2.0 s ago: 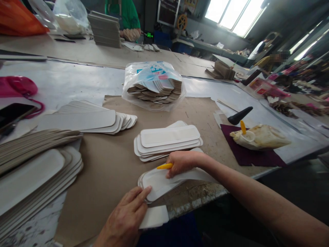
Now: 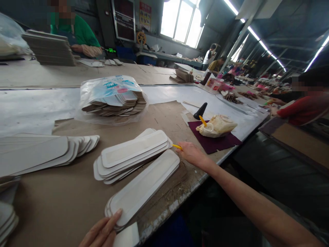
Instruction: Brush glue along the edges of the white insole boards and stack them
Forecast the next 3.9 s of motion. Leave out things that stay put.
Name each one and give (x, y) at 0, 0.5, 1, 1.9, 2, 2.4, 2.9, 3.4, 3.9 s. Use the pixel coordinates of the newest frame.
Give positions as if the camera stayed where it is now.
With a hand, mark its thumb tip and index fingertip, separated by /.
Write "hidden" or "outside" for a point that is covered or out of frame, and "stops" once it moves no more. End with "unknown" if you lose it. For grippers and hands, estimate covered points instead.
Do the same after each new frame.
yellow-handled glue brush: (179, 148) (188, 156) (189, 170) (188, 181) (188, 182) (184, 185) (182, 176) (189, 144) (145, 189)
bundle of thin white strips: hidden (120, 238) outside outside outside outside (55, 235) (79, 210) outside
white insole board: (145, 186) (155, 178) (150, 182) (144, 191) (143, 192) (138, 200) (130, 189) (134, 149) (134, 149)
thin white strip: (146, 185) (153, 180) (146, 186) (140, 194) (140, 195) (136, 203) (130, 191) (134, 149) (134, 149)
right hand: (177, 150)/(178, 151) (174, 155)/(181, 158) (173, 163)/(180, 166) (171, 178)/(176, 177) (171, 178)/(176, 177) (169, 175)/(175, 179) (168, 162)/(172, 169) (178, 132)/(177, 139) (139, 184)/(143, 184)

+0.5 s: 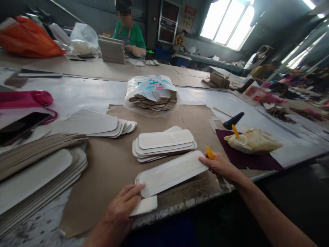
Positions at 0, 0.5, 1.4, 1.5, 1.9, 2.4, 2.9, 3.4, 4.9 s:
yellow-handled glue brush: (214, 161) (214, 173) (214, 184) (214, 184) (209, 185) (206, 177) (217, 150) (171, 175) (187, 184)
bundle of thin white strips: (144, 207) (107, 201) (99, 209) (100, 209) (101, 212) (110, 182) (122, 173) (138, 220) hidden
white insole board: (174, 173) (170, 174) (165, 179) (164, 180) (160, 184) (154, 173) (163, 140) stops
thin white strip: (174, 173) (169, 175) (163, 180) (163, 181) (159, 186) (154, 174) (163, 140) stops
left hand: (134, 203)/(141, 203) (123, 185)/(121, 200) (118, 191)/(122, 194) (118, 191)/(122, 194) (119, 195)/(121, 213) (129, 173)/(127, 188) (133, 176)/(128, 186) (130, 206)/(143, 197) unknown
right hand: (198, 156)/(204, 161) (200, 162)/(205, 167) (196, 175)/(199, 176) (196, 174)/(199, 176) (195, 171)/(198, 177) (194, 160)/(196, 168) (208, 135)/(204, 142) (168, 169)/(169, 172) (183, 181)/(181, 181)

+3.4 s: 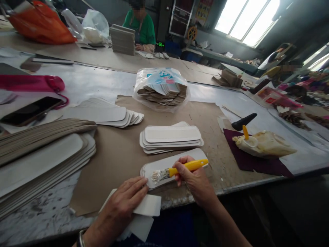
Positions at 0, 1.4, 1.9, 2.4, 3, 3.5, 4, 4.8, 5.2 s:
yellow-handled glue brush: (180, 169) (195, 180) (184, 188) (180, 184) (169, 174) (224, 162) (212, 162) (179, 185) (178, 193)
bundle of thin white strips: (144, 207) hidden hidden (148, 206) (143, 207) (145, 207) (141, 205) (151, 196) (142, 193)
right hand: (178, 162)/(178, 165) (191, 175)/(188, 175) (181, 182)/(179, 180) (175, 181)/(172, 179) (166, 168)/(167, 169) (216, 156)/(215, 159) (212, 163)/(207, 162) (165, 183)/(167, 190) (161, 189)/(166, 195)

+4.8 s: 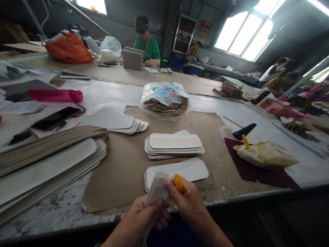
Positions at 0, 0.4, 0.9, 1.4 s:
yellow-handled glue brush: (179, 187) (178, 193) (182, 196) (171, 172)
bundle of thin white strips: (154, 196) (147, 191) (159, 205) (156, 230)
thin white strip: hidden (161, 187) (175, 181) (178, 190)
left hand: (167, 197)/(168, 207) (165, 194)/(163, 198) (168, 207)/(169, 207) (139, 212)/(144, 220)
right hand: (166, 184)/(169, 192) (163, 188)/(167, 196) (171, 184)/(171, 190) (164, 178)/(174, 181)

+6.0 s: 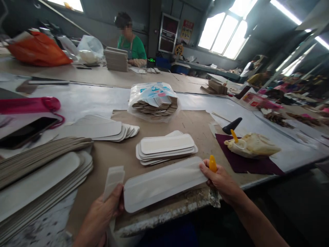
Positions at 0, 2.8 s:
yellow-handled glue brush: (213, 175) (206, 178)
white insole board: (166, 183) (159, 188)
thin white strip: (167, 183) (160, 188)
right hand: (198, 164)/(203, 171) (195, 171)/(198, 179)

